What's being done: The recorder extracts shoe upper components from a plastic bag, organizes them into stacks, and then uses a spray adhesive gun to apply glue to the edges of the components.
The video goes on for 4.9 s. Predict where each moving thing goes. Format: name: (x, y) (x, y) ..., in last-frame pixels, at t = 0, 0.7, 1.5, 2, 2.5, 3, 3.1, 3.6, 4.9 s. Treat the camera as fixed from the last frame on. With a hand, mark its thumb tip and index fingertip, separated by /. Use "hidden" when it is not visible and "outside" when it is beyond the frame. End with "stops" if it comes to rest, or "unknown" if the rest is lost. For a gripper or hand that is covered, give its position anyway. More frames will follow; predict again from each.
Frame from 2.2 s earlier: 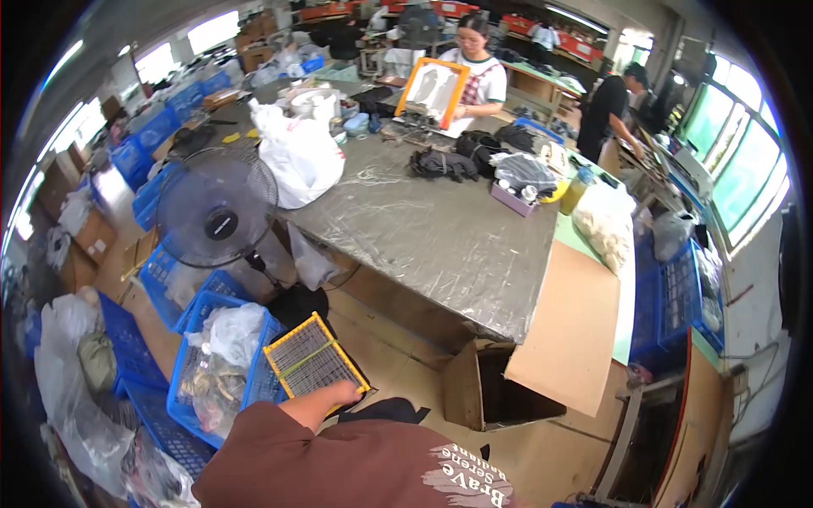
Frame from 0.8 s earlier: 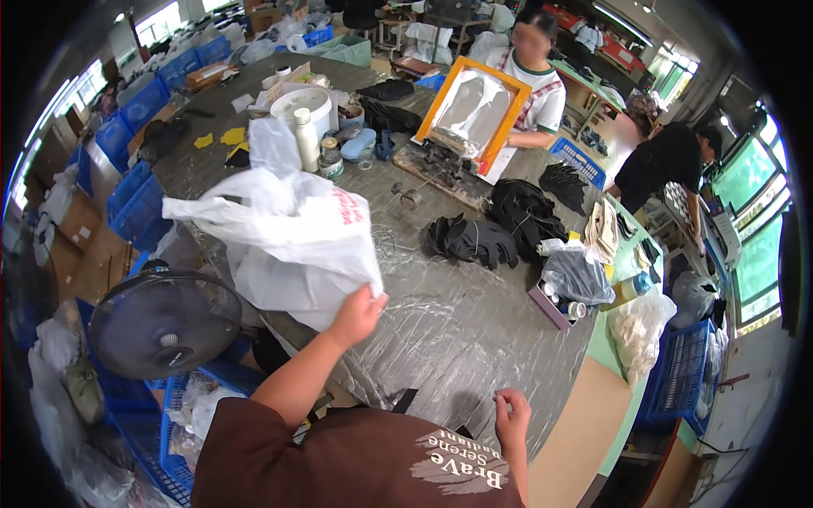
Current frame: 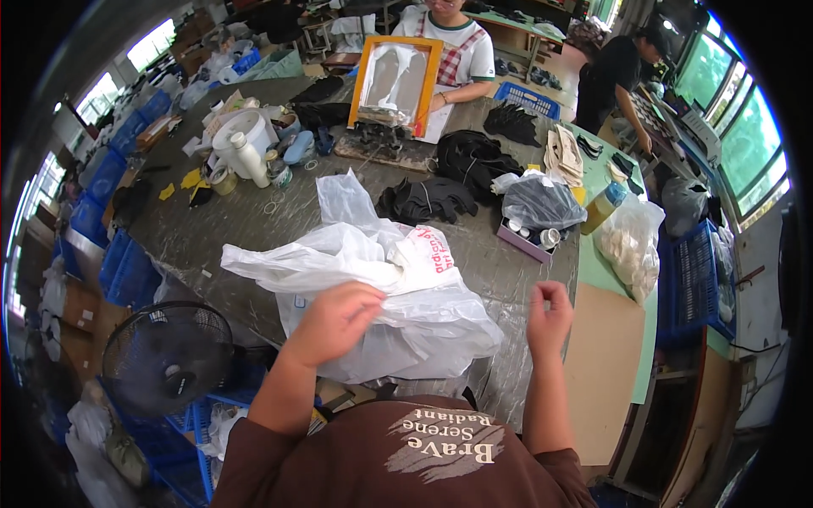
white plastic bag with red print: (381, 292) (426, 272) (408, 318) (384, 313) (408, 312) (378, 314) (367, 307) (371, 313) (376, 301)
left hand: (382, 323)/(381, 314) (418, 281)/(423, 251) (436, 373)/(441, 372) (354, 407)/(353, 406) (323, 295)/(323, 275) (211, 298)/(274, 262) (171, 255)/(198, 215) (292, 266)/(293, 263) (376, 278)/(368, 266)
right hand: (533, 292)/(537, 289) (545, 294)/(541, 297) (479, 382)/(473, 372) (437, 318)/(438, 307) (389, 344)/(397, 302) (385, 377)/(370, 340) (404, 376)/(387, 356) (415, 353)/(401, 332) (448, 306)/(448, 293)

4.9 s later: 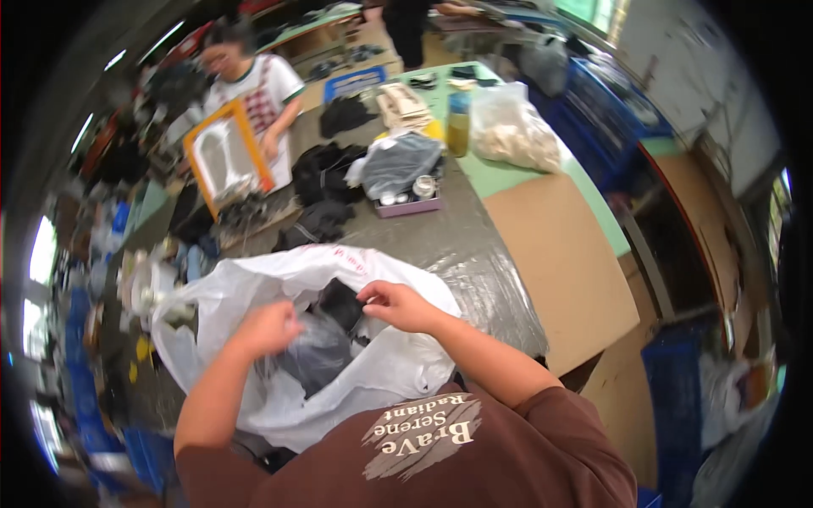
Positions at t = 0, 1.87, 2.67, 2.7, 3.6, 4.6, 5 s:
white plastic bag with red print: (311, 349) (314, 355) (295, 351) (295, 349) (399, 331) (423, 311) (423, 311)
clear bag of dark shoe parts: (309, 352) (496, 183) stops
bundle of gray and black shoe pieces: hidden hidden hidden hidden (460, 295) (424, 287) (470, 315)
left hand: (298, 331)/(288, 327) (325, 375)/(315, 375) (259, 337)/(227, 307) (254, 329)/(221, 300) (368, 305)/(368, 310) (380, 300)/(385, 258) (369, 296)/(392, 255)
right hand: (367, 312)/(361, 301) (423, 366)/(403, 358) (404, 348)/(413, 337) (403, 345)/(411, 334) (460, 306)/(479, 289) (435, 295)/(446, 273) (478, 341)/(498, 277)

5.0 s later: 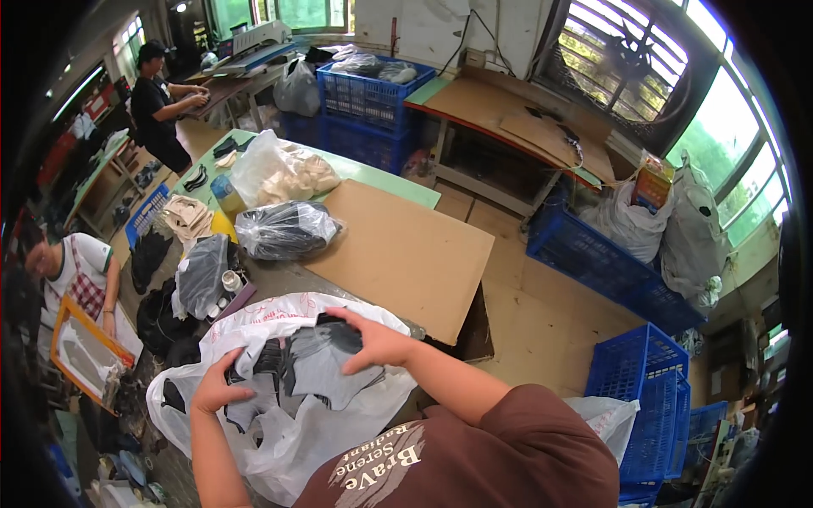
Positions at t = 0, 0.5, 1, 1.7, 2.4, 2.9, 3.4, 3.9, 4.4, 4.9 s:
bundle of gray and black shoe pieces: (254, 378) (232, 376) (524, 268) (531, 203) (502, 121) (474, 108) stops
bundle of gray and black shoe pieces: (328, 359) (550, 286) (612, 299) (571, 218) (518, 132) (486, 120) (493, 115) hidden hidden hidden
left hand: (249, 399)/(243, 354) (178, 400)/(183, 372) (452, 274)/(457, 269) (500, 221)/(497, 223) (482, 132)/(477, 136) (460, 123)/(450, 131) (513, 244)/(510, 253) (522, 326)/(513, 338) (465, 374)/(455, 385) (294, 413)/(289, 414)
right hand: (349, 375)/(328, 312) (560, 300)/(537, 285) (612, 311)/(609, 306) (577, 231)/(563, 230) (520, 142)/(514, 144) (487, 126)/(486, 134) (493, 133)/(492, 130) (461, 213)/(447, 207) (440, 252)/(427, 253) (445, 343)/(429, 348)

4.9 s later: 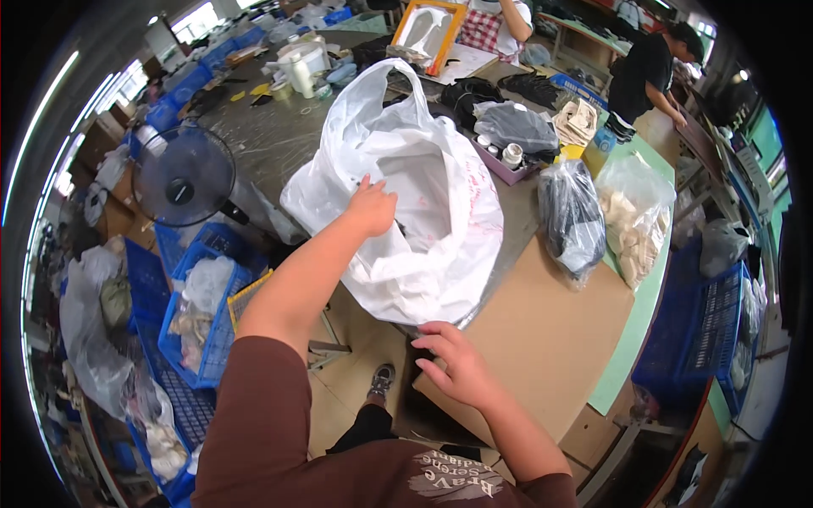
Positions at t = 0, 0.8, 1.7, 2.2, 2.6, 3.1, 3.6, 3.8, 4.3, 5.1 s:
white plastic bag with red print: (400, 210) (400, 210) (400, 210) (400, 210) (400, 210) (426, 216) (408, 268) (394, 346) outside outside
tied bundle of gray and black shoe pieces: hidden (339, 181) (357, 162) (499, 353) (553, 495) outside outside outside hidden hidden
tied bundle of gray and black shoe pieces: hidden (371, 232) (445, 216) (485, 370) (491, 467) outside hidden hidden hidden hidden
left hand: (387, 208)/(387, 205) (358, 199)/(349, 165) (339, 175)/(365, 155) (454, 330)/(473, 296) (493, 372)/(502, 340) (413, 253)/(406, 216) (324, 299)/(315, 289) (286, 389)/(275, 378) (442, 491)/(452, 475) outside/(299, 499)
right hand: (422, 367)/(419, 345) (386, 261)/(410, 236) (450, 252)/(477, 249) (512, 364)/(503, 323) (532, 450)/(530, 423) outside outside (642, 505)/(642, 498) (585, 471)/(624, 432) outside/(279, 481)

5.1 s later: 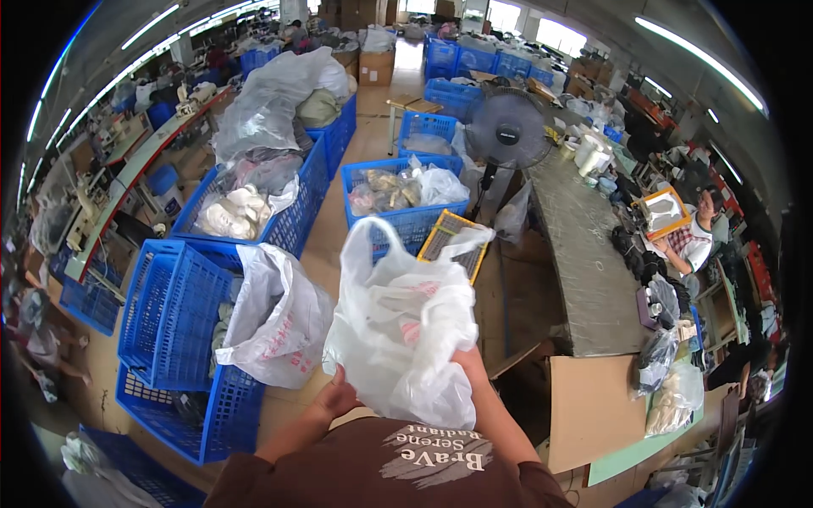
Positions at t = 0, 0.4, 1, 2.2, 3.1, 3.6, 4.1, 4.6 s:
white plastic bag with red print: (404, 330) (410, 275) (383, 142) (380, 192) (465, 196) stops
left hand: (338, 364)/(367, 362) (383, 329)/(384, 320) (364, 196)/(363, 195) (353, 256)/(352, 257) (474, 364)/(480, 363) (479, 402)/(462, 394) (496, 467)/(499, 468) (530, 467)/(505, 459)
right hand: (442, 352)/(440, 327) (392, 356)/(388, 342) (469, 306)/(469, 300) (408, 344)/(409, 348) (301, 446)/(297, 448) (382, 478)/(380, 482) (350, 502)/(346, 498) outside

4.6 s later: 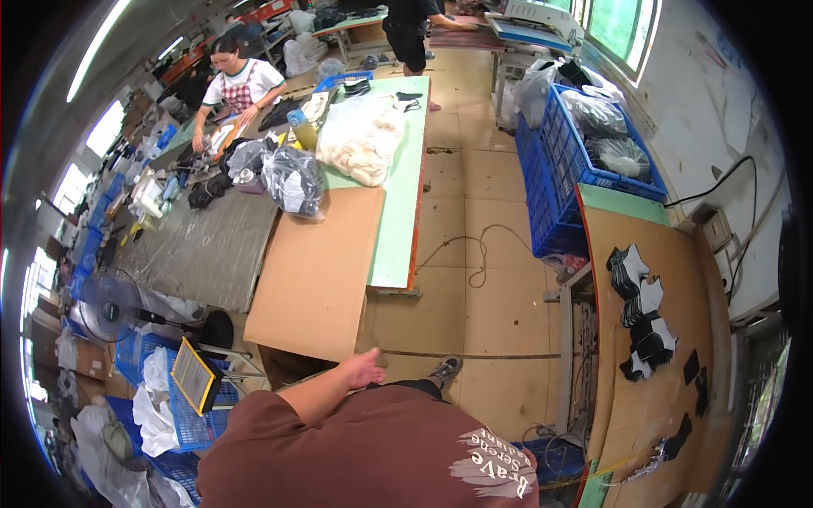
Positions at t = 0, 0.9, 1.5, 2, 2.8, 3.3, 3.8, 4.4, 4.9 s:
tied bundle of gray and black shoe pieces: (654, 339) (654, 339) (654, 339) (654, 339) (638, 359) (639, 364) (653, 341) (637, 359) (642, 379)
brown cardboard sheet: (315, 273) (332, 264) (518, 229) (663, 251) (652, 270) stops
left hand: (375, 348)/(373, 365) (312, 350)/(327, 354) (392, 328)/(408, 313) (509, 229)/(523, 238) (593, 201)/(594, 205) (594, 194)/(591, 186) (653, 317)/(689, 326) (657, 332)/(655, 345) (665, 332)/(655, 348)
right hand: (522, 450)/(522, 449) (581, 311)/(581, 294) (765, 331)/(772, 313) (756, 390)/(765, 374) (646, 365)/(636, 385) (640, 371)/(638, 387) (661, 369)/(659, 341) (644, 390)/(642, 398) (651, 385)/(647, 391)

